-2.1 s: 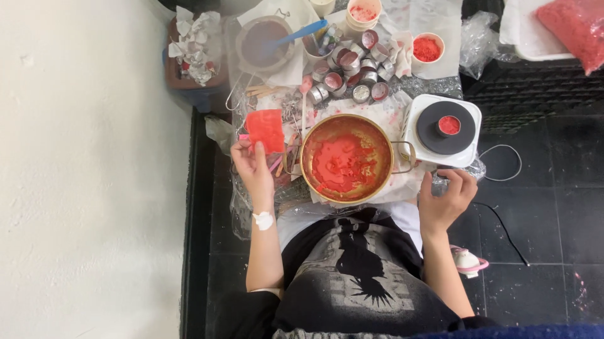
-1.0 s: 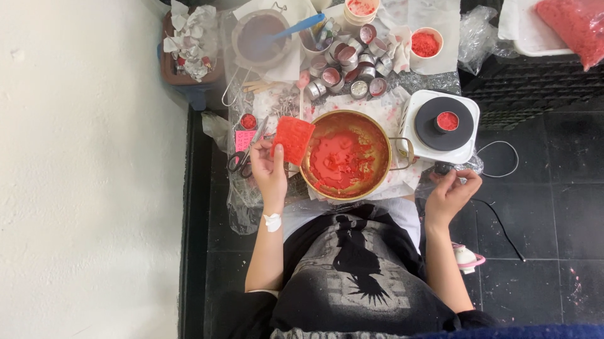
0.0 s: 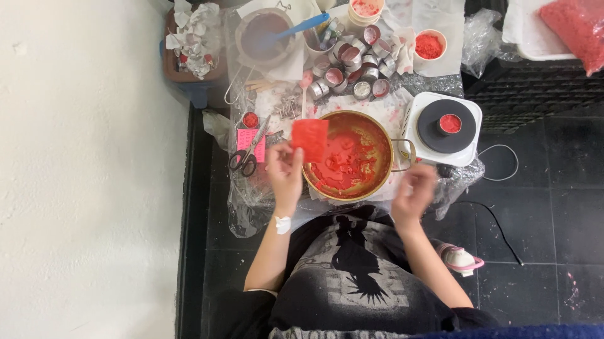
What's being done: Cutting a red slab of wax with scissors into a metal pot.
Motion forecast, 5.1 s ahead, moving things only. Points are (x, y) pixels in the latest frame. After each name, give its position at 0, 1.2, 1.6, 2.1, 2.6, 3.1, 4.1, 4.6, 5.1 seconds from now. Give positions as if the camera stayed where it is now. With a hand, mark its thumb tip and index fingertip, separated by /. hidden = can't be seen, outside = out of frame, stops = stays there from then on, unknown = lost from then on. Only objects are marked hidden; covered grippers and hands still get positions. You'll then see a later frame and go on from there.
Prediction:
red wax slab: (310, 139) (342, 153) (341, 152) (347, 148) (330, 137) (338, 149) (329, 142) (329, 145) (324, 145)
black-handled scissors: (250, 151) hidden hidden (328, 162) (328, 166) (327, 145) (328, 168) (339, 157) (348, 153)
left hand: (298, 152)/(291, 153) (268, 156)/(264, 148) (263, 154)/(257, 143) (326, 155)/(333, 144) (322, 145)/(327, 140) (338, 156)/(335, 149) (316, 147)/(322, 142) (314, 147)/(320, 129) (309, 149)/(314, 136)
right hand: (406, 175)/(411, 172) (353, 154)/(347, 151) (353, 154)/(348, 151) (358, 149)/(361, 154) (346, 160)/(348, 153) (348, 146)/(349, 136) (338, 169)/(350, 156) (338, 169)/(345, 147) (348, 162)/(355, 133)

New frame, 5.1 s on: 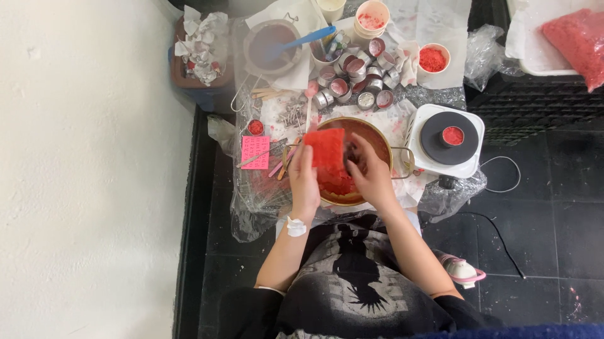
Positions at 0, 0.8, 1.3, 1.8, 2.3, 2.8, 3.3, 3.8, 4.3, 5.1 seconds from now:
red wax slab: (325, 148) (318, 137) (320, 138) (318, 138) (320, 136) (322, 137) (323, 137) (325, 140) (330, 143) (332, 146)
black-handled scissors: (349, 155) (344, 184) (344, 185) (348, 187) (358, 196) stops
left hand: (310, 152)/(316, 138) (325, 147)/(307, 127) (327, 148)/(308, 128) (319, 146)/(306, 123) (318, 137)/(312, 113) (319, 139)/(314, 118) (318, 139)/(312, 120) (321, 140)/(317, 124) (327, 144)/(323, 128) (332, 147)/(332, 124)
right hand: (348, 165)/(356, 136) (346, 208)/(333, 188) (345, 209)/(334, 190) (349, 212)/(340, 194) (359, 220)/(352, 200) (357, 219)/(351, 200) (359, 216)/(354, 200) (360, 217)/(353, 197) (359, 218)/(353, 198) (364, 223)/(352, 203)

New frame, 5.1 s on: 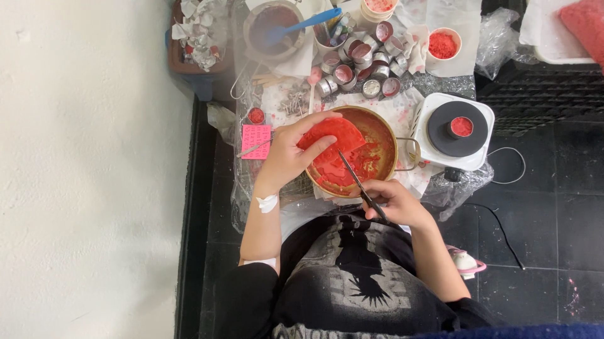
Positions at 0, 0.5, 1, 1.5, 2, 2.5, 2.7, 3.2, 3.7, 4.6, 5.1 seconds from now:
red wax slab: (333, 137) (331, 135) (332, 135) (334, 133) (325, 128) (351, 148) (352, 145) (305, 128) (284, 132) stops
black-handled scissors: (361, 187) (359, 187) (360, 190) (362, 186) (380, 171) (399, 144) (400, 144) (407, 142) (403, 139) (386, 152) (354, 180)
small red wax piece: hidden hidden hidden hidden hidden hidden hidden (364, 151) (360, 149) (349, 147) (343, 146)
left hand: (333, 139)/(333, 115) (332, 137)/(332, 114) (333, 135)/(330, 111) (335, 141)/(329, 116) (327, 133)/(317, 108) (349, 150)/(350, 133) (345, 148)/(349, 129) (303, 132)/(307, 122) (280, 126)/(264, 109) (344, 153)/(348, 140) (339, 151)/(339, 143)
right hand: (366, 217)/(354, 196) (361, 214)/(351, 194) (360, 218)/(351, 196) (359, 210)/(356, 189) (362, 190)/(365, 172) (364, 162)/(374, 143) (361, 160)/(374, 143) (367, 156)/(383, 140) (366, 151)/(381, 138) (373, 170)/(363, 154) (350, 207)/(345, 195)

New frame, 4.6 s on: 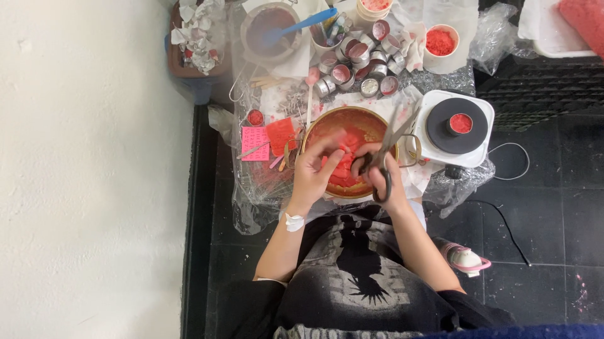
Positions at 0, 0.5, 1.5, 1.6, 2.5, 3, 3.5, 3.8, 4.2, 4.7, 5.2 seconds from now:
black-handled scissors: (384, 151) (353, 180) (351, 181) (351, 182) (351, 181) (350, 182) (352, 182) (353, 182) (359, 180) stops
small red wax piece: (347, 147) (341, 145) (337, 142) (335, 143) (333, 141) (335, 142) (334, 143) (333, 143) (325, 141) (340, 144) (334, 140)
left hand: (342, 153)/(346, 140) (336, 151)/(336, 143) (332, 148)/(328, 138) (330, 145)/(326, 137) (331, 147)/(323, 138) (333, 150)/(330, 136) (331, 148)/(333, 133) (330, 148)/(326, 128) (326, 146)/(326, 139) (338, 147)/(336, 140) (335, 144)/(333, 134)
right hand: (371, 170)/(361, 153) (349, 207)/(344, 195) (342, 206)/(346, 194) (344, 208)/(346, 196) (342, 204)/(348, 197) (345, 210)/(348, 195) (345, 208)/(350, 198) (348, 209)/(350, 198) (364, 201)/(353, 200) (363, 196)/(353, 199) (358, 195)/(358, 198)

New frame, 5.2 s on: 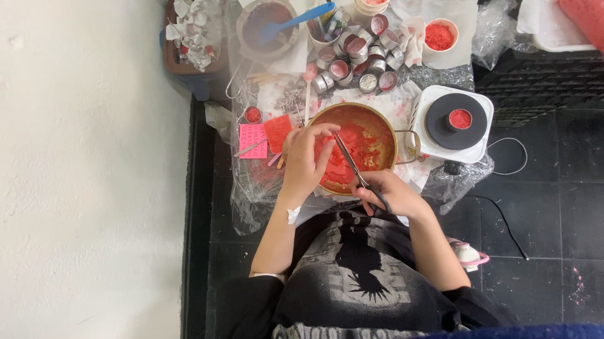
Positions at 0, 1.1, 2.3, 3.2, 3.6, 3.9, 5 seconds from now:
red wax slab: (278, 133) (278, 133) (278, 133) (269, 127) (287, 121) (321, 133) (307, 137)
black-handled scissors: (358, 174) (366, 159) (353, 158) (346, 144) (347, 142) (367, 123) (346, 169)
left hand: (333, 141)/(331, 131) (344, 146)/(341, 140) (252, 104)/(252, 100) (271, 127)/(258, 119) (273, 121)/(268, 117) (310, 129)/(302, 124) (319, 139)/(300, 115)
right hand: (356, 192)/(356, 195) (374, 178)/(387, 156) (364, 177)/(366, 156) (354, 166)/(358, 142) (344, 160)/(347, 139) (344, 142)/(355, 126) (343, 193)/(346, 173)

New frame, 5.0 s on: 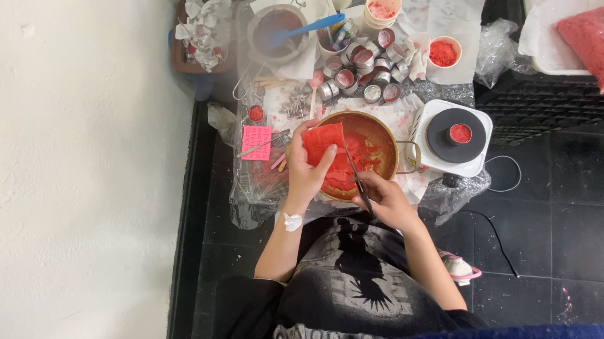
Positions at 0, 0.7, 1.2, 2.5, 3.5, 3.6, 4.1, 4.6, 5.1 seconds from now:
red wax slab: (324, 144) (325, 149) (326, 151) (317, 160) (323, 146) (327, 149) (328, 152) (341, 144) (349, 143)
black-handled scissors: (357, 177) (358, 182) (359, 183) (367, 193) (371, 193) stops
left hand: (334, 147)/(317, 122) (336, 153)/(322, 126) (336, 155)/(322, 128) (326, 166)/(316, 132) (326, 157)/(308, 130) (328, 158)/(311, 130) (329, 160)/(313, 131) (334, 153)/(317, 121) (342, 152)/(333, 124)
right hand: (353, 200)/(356, 181) (355, 203)/(354, 185) (356, 204)/(354, 188) (365, 217)/(360, 192) (372, 222)/(364, 197) stops

